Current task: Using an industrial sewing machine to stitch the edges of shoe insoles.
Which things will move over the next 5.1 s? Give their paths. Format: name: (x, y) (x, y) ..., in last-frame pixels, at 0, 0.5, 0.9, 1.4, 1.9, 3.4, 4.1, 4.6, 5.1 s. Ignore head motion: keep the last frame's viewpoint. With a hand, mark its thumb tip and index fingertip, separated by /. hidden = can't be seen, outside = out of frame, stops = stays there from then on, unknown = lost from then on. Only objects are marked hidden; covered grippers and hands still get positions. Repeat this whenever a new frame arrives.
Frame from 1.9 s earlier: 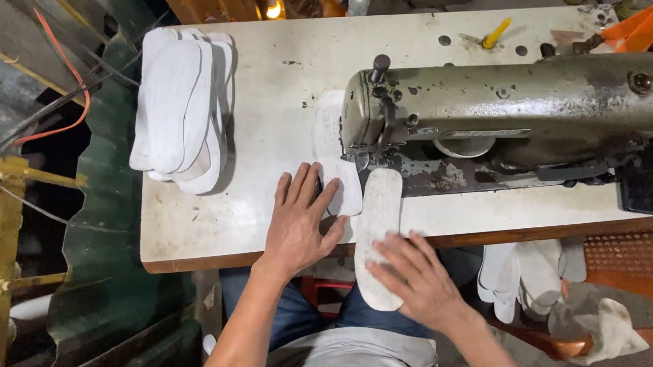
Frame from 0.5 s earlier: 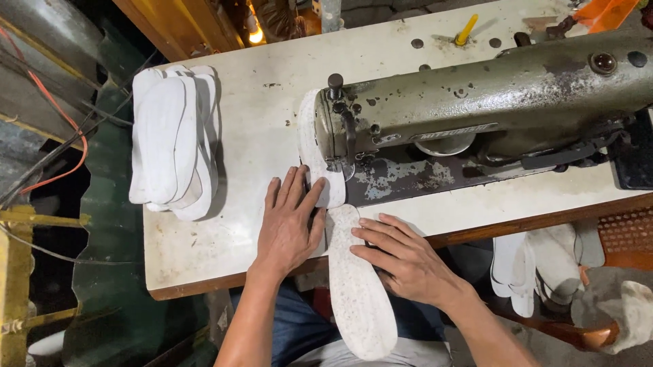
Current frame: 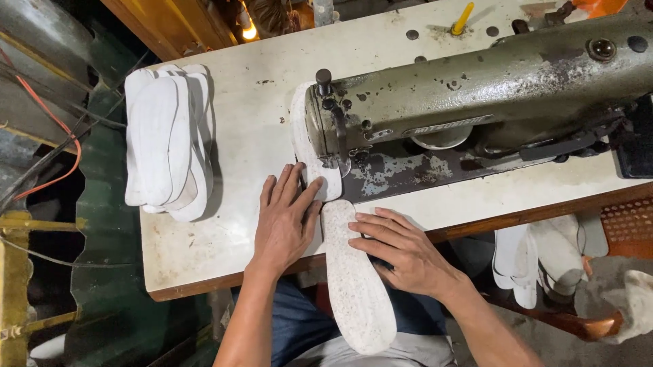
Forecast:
white shoe insole: (308, 144) (310, 147) (311, 146) (308, 142) (302, 132) (294, 108) (291, 101) (290, 93) (280, 91)
white speckled shoe insole: (355, 275) (356, 266) (355, 264) (354, 262) (354, 256) (344, 242) (338, 242) (338, 235) (343, 226)
left hand: (317, 204)/(322, 180) (317, 205)/(326, 191) (324, 208)/(329, 191) (330, 208)/(326, 187) (333, 210)/(329, 186) (324, 198)/(325, 175) (324, 195)/(324, 170) (318, 189)/(319, 168) (310, 170)/(296, 158)
right hand: (363, 256)/(349, 247) (363, 239)/(348, 233) (363, 236)/(346, 227) (365, 237)/(348, 227) (369, 224)/(343, 219) (369, 217)/(341, 203) (361, 233)/(339, 204) (355, 219)/(340, 197) (362, 216)/(345, 201)

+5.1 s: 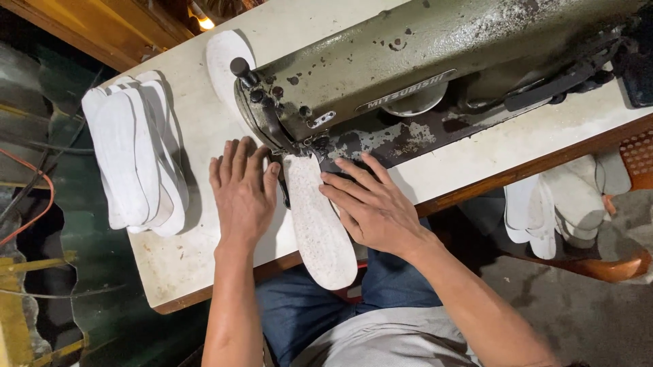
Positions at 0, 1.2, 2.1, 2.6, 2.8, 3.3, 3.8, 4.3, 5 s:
white shoe insole: (229, 84) (129, 154) (128, 160) stops
white speckled shoe insole: (318, 217) (308, 208) (306, 201) (306, 196) (306, 194) (304, 190) (304, 187) (302, 184) (299, 179)
left hand: (278, 163)/(265, 152) (135, 208)/(103, 201) (333, 280)/(309, 215) (334, 271)/(308, 211) (333, 269)/(309, 212) (333, 265)/(307, 209) (333, 261)/(307, 209) (331, 255)/(304, 205) (332, 250)/(303, 201)

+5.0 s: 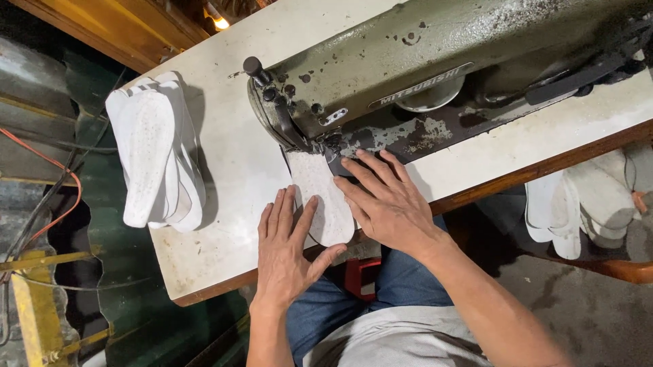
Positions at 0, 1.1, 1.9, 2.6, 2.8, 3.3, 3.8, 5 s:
white speckled shoe insole: (311, 175) (308, 169) (306, 161) stops
left hand: (344, 246)/(315, 197) (342, 234)/(314, 187) (345, 223)/(311, 177) (335, 218)/(305, 169) (333, 215)/(303, 167) (330, 210)/(300, 162) (326, 204)/(298, 157) (317, 193)/(289, 150)

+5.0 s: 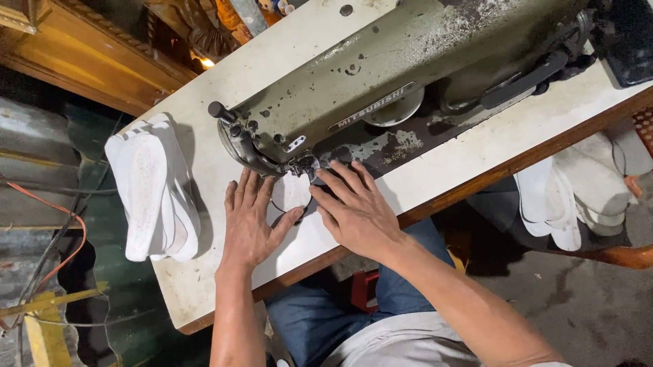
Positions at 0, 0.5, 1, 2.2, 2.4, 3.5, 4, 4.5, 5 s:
white speckled shoe insole: (287, 181) (288, 181) (286, 181) (275, 181) (271, 181) (248, 180) (251, 193) (256, 207) (262, 211)
left hand: (302, 211)/(274, 173) (305, 207)/(273, 171) (302, 203)/(280, 173) (296, 199)/(266, 167) (287, 196)/(266, 173) (285, 208)/(265, 188) (287, 214)/(271, 197) (288, 231)/(260, 211) (289, 248)/(263, 225)

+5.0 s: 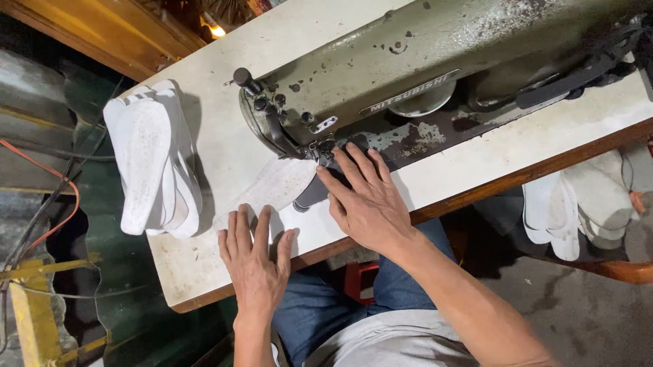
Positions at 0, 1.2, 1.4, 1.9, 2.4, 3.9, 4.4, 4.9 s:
white speckled shoe insole: (267, 195) (286, 206) (291, 207) (294, 207) (296, 205) (303, 189) (304, 185) (305, 181)
left hand: (292, 235)/(268, 209) (293, 269)/(274, 250) (296, 274)/(280, 256) (296, 276)/(283, 260) (303, 274)/(294, 263) (323, 256)/(313, 239) (325, 248)/(313, 229) (328, 243)/(313, 219)

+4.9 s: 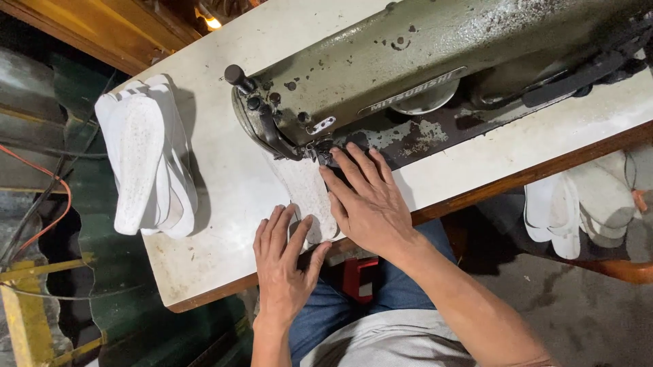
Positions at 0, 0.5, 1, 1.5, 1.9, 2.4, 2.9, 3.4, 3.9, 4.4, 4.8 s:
white speckled shoe insole: (303, 180) (303, 176) (303, 172) (301, 170) (299, 168) (299, 166) (298, 166) (297, 165) (293, 163) (284, 157) (253, 115)
left hand: (327, 244)/(311, 219) (329, 237)/(312, 210) (327, 229)/(310, 204) (324, 223)/(307, 198) (323, 218)/(305, 193) (323, 210)/(301, 187) (317, 200)/(298, 177) (312, 195)/(294, 169) (285, 170)/(281, 154) (282, 164)/(279, 137) (282, 159)/(278, 133)

